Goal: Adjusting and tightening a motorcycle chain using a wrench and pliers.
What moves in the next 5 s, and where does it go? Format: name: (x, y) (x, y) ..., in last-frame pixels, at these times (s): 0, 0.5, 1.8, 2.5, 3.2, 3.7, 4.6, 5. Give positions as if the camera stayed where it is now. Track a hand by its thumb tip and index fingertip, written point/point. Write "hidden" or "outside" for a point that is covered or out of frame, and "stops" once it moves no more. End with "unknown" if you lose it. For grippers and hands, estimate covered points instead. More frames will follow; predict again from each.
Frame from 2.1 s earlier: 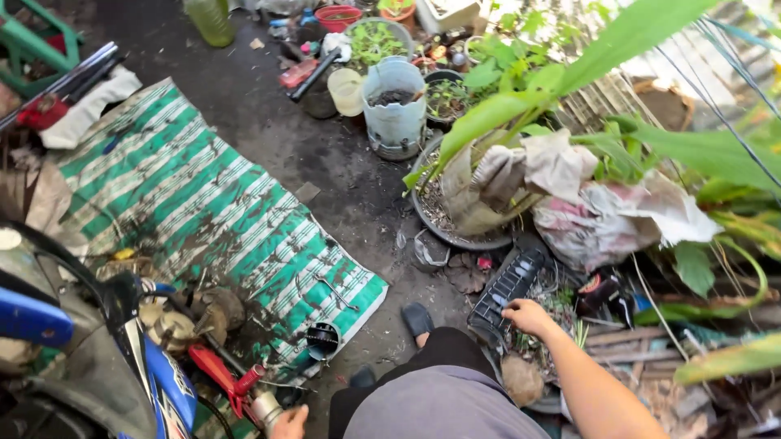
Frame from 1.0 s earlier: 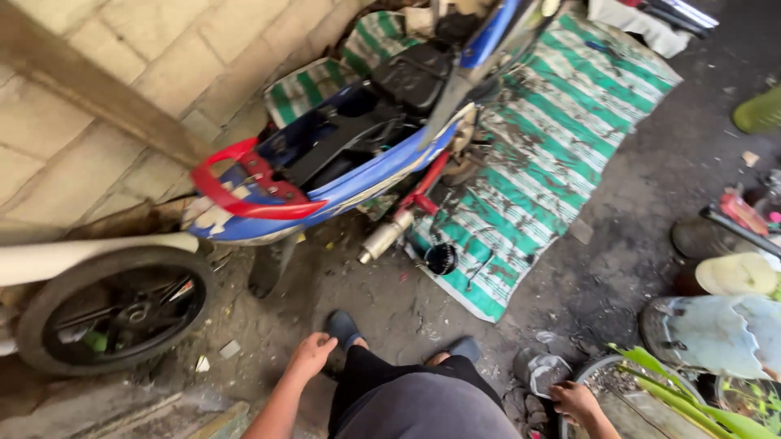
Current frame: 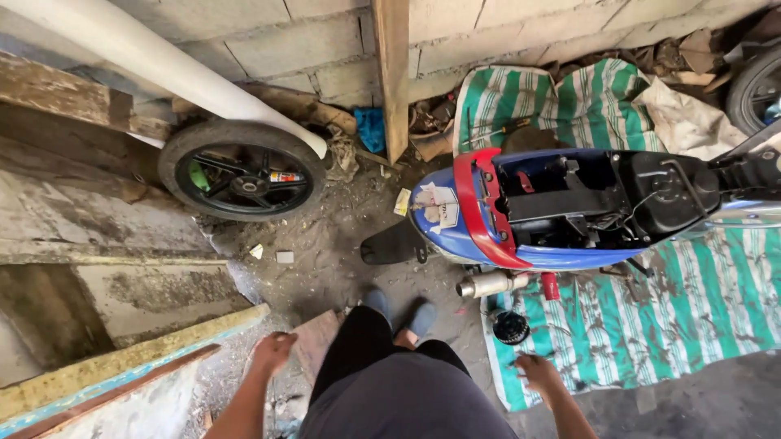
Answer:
small metal socket: hidden hidden (371, 122) (479, 93) (529, 111) (525, 123) (509, 137) (513, 133)
left hand: (299, 332)/(291, 333) (303, 257)/(296, 263) (378, 126)/(374, 129) (485, 96)/(479, 98) (534, 114)/(526, 118) (527, 126)/(520, 129) (514, 140)/(507, 142) (517, 136)/(509, 138)
right hand: (519, 372)/(512, 355) (486, 261)/(485, 249) (485, 184)/(525, 190) (485, 181)/(488, 201) (481, 200)/(470, 219) (496, 184)/(484, 195) (497, 146)/(492, 153) (512, 141)/(506, 148)

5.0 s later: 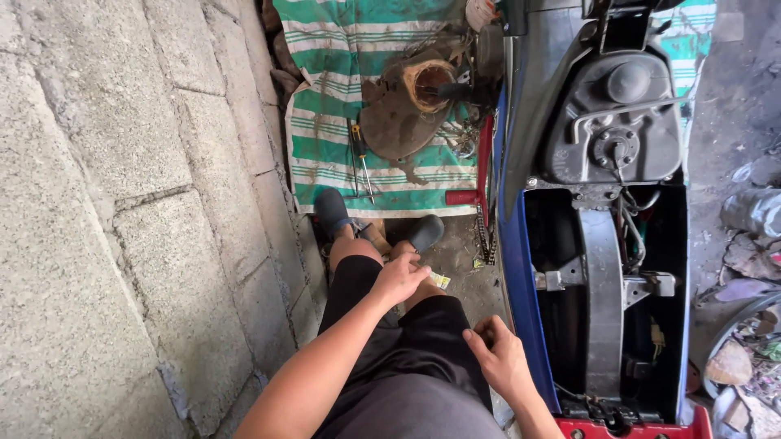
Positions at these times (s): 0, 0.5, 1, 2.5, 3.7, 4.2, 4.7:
left hand: (426, 270)/(416, 260) (431, 259)/(419, 251) (434, 251)/(423, 245) (445, 139)/(442, 134) (465, 143)/(465, 130) (460, 116)/(457, 81) (462, 112)/(459, 89)
right hand: (468, 335)/(476, 342) (467, 330)/(477, 337) (457, 322)/(464, 327) (408, 191)/(415, 196) (419, 199)/(430, 204) (471, 196)/(486, 186) (465, 155)/(490, 142)

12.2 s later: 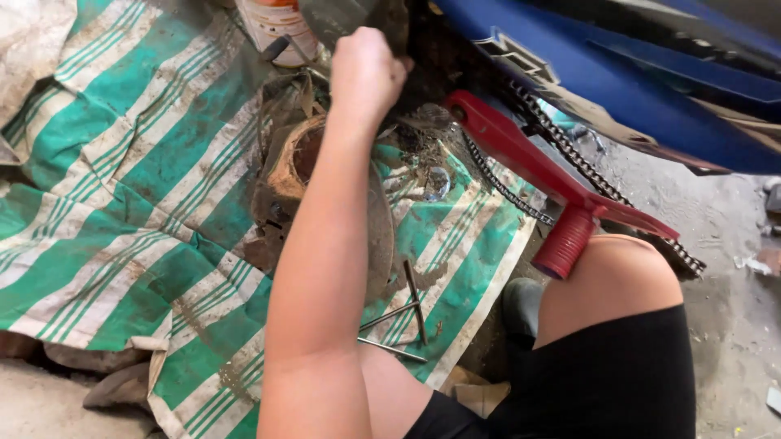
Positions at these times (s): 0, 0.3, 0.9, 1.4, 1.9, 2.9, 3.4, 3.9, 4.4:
left hand: (400, 66)/(383, 64) (382, 54)/(362, 41) (403, 89)/(373, 76) (435, 140)/(425, 114) (434, 174)/(422, 150) (297, 164)/(285, 157) (309, 158)/(287, 149) stops

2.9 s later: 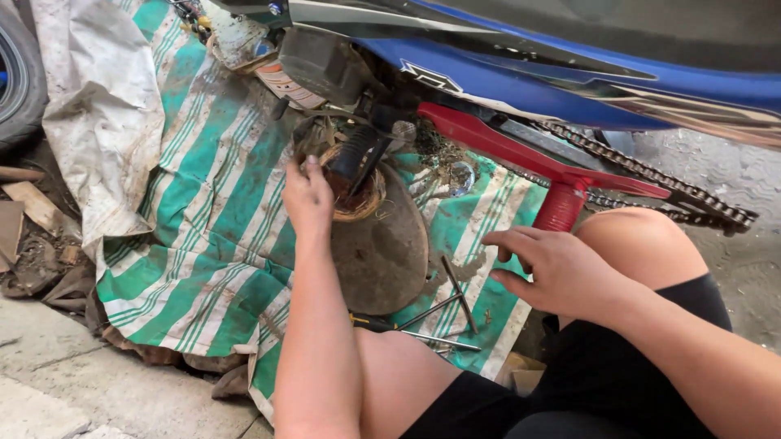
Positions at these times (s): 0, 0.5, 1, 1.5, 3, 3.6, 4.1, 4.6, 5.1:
left hand: (310, 159)/(304, 156) (318, 152)/(305, 149) (320, 149)/(306, 146) (318, 153)/(305, 147) (316, 142)/(302, 125) (319, 147)/(306, 128) (338, 147)/(314, 132) (361, 156)/(349, 144) (317, 121)/(286, 128)
right hand: (502, 268)/(492, 237) (412, 208)/(403, 126) (421, 216)/(418, 135) (415, 215)/(416, 137) (408, 200)/(417, 128) (405, 204)/(415, 132) (407, 199)/(415, 132) (429, 249)/(448, 220) (428, 288)/(433, 256)

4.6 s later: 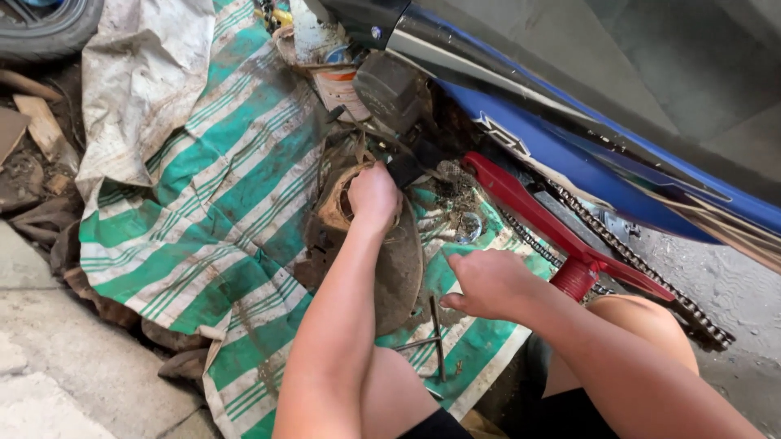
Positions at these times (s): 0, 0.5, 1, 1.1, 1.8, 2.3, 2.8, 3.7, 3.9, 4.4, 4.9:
small metal socket: hidden hidden hidden hidden hidden hidden hidden (458, 240) (450, 214) (458, 196) hidden
left hand: (391, 189)/(381, 174) (375, 149)/(335, 144) (366, 144)/(334, 137) (373, 145)/(338, 136) (381, 149)/(354, 147) (380, 150)/(353, 150) (374, 158)/(338, 144) (458, 256)/(450, 245) (449, 214)/(445, 190) (452, 208)/(433, 184) (424, 212)/(425, 195)
right hand: (446, 300)/(469, 275) (439, 339)/(448, 308) (449, 336)/(465, 312) (449, 353)/(482, 337) (434, 258)/(468, 235) (423, 235)/(451, 212) (440, 340)/(444, 314) (478, 385)/(477, 366) (471, 368)/(476, 355) (467, 363)/(474, 353) (460, 368)/(459, 336)

